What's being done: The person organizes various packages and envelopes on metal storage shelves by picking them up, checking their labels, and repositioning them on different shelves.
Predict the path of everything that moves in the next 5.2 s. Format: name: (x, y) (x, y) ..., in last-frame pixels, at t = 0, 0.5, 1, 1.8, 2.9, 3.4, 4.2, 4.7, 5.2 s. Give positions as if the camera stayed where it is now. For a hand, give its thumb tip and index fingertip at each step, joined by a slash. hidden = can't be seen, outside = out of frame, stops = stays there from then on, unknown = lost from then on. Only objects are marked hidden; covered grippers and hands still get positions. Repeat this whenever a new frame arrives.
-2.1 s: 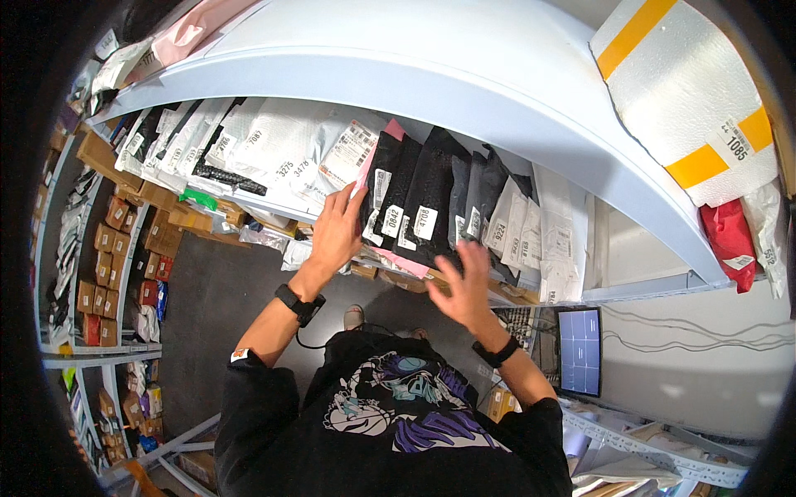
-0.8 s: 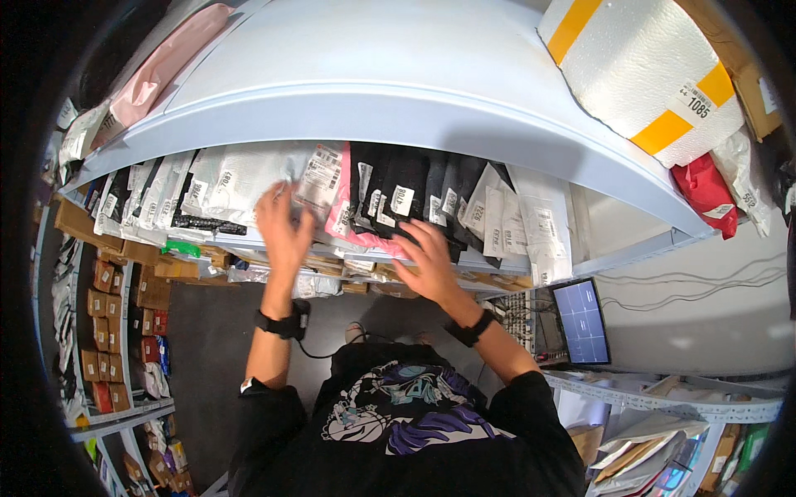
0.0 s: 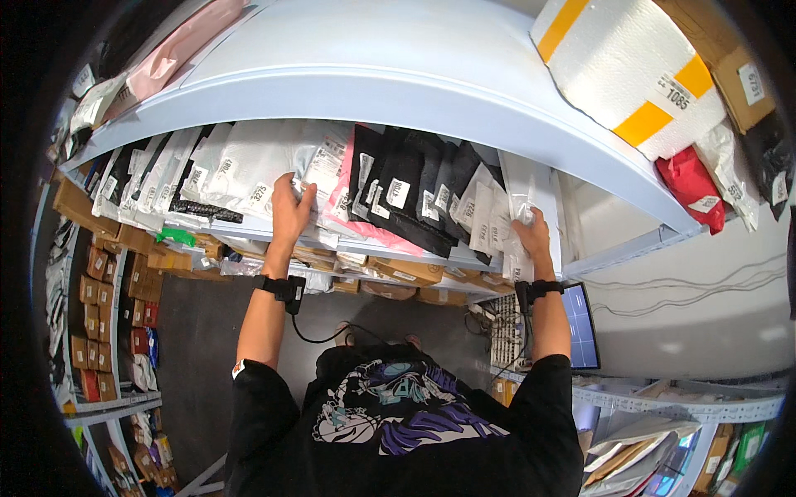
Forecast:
narrow black mailer: (382, 186) (382, 186) (382, 186) (382, 186) (382, 186) (371, 167) (356, 166) (368, 193) (368, 193)
bunch of small white mailers: (485, 211) (485, 211) (485, 211) (486, 209) (463, 205) (463, 204) (458, 203) (466, 226) (466, 226)
left hand: (313, 187)/(293, 174) (294, 181)/(285, 183) (346, 180)/(344, 163) (458, 224)/(451, 216) (427, 195)/(412, 168) (380, 187)/(365, 171) (359, 187)/(359, 180) (320, 266)/(320, 269) (238, 380)/(234, 372)
right hand: (514, 223)/(534, 208) (506, 220)/(523, 210) (500, 220)/(516, 212) (468, 241)/(490, 209) (450, 248)/(472, 206) (451, 244)/(473, 206) (448, 244)/(470, 205) (399, 274)/(406, 263) (307, 307)/(308, 304)

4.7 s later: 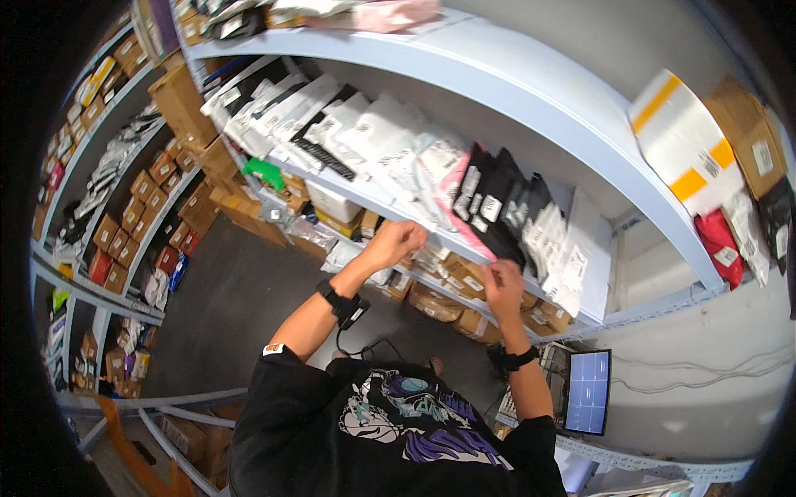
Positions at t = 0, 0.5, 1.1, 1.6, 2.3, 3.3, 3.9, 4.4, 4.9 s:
left hand: (420, 238)/(418, 242) (271, 322)/(271, 314) (227, 353)/(229, 350) (233, 357)/(238, 358) (199, 334)/(203, 333) (166, 317)/(167, 315) (147, 311)/(148, 308) (151, 324)/(154, 320) (154, 321)/(156, 318)
right hand: (483, 270)/(491, 263) (374, 282)/(374, 280) (318, 255)/(315, 258) (319, 262)/(318, 266) (258, 236)/(256, 240) (186, 218)/(186, 224) (180, 218)/(181, 221) (98, 214)/(96, 205) (98, 217)/(94, 208)

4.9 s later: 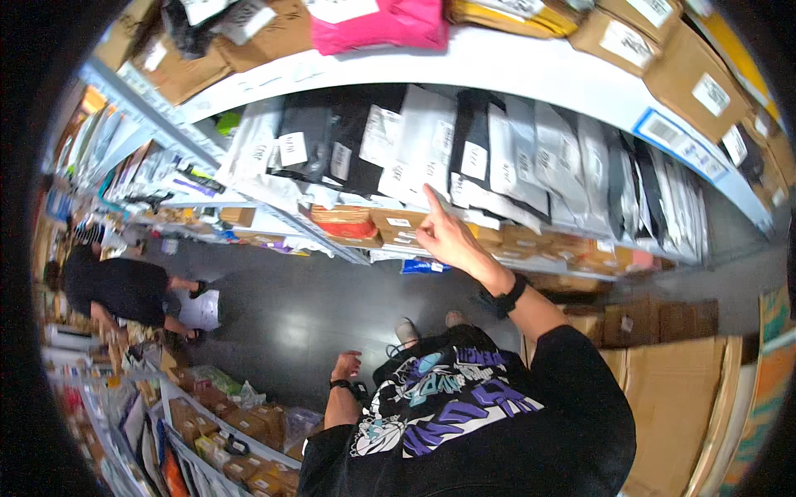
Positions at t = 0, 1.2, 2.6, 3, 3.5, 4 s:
left hand: (357, 357)/(362, 351) (327, 396)/(327, 390) (381, 444)/(383, 438) (402, 439)/(400, 437) (438, 487)/(434, 484) outside
right hand: (423, 232)/(428, 186) (314, 320)/(309, 327) (284, 482)/(291, 482) (303, 491)/(307, 492) (359, 492)/(365, 493) outside

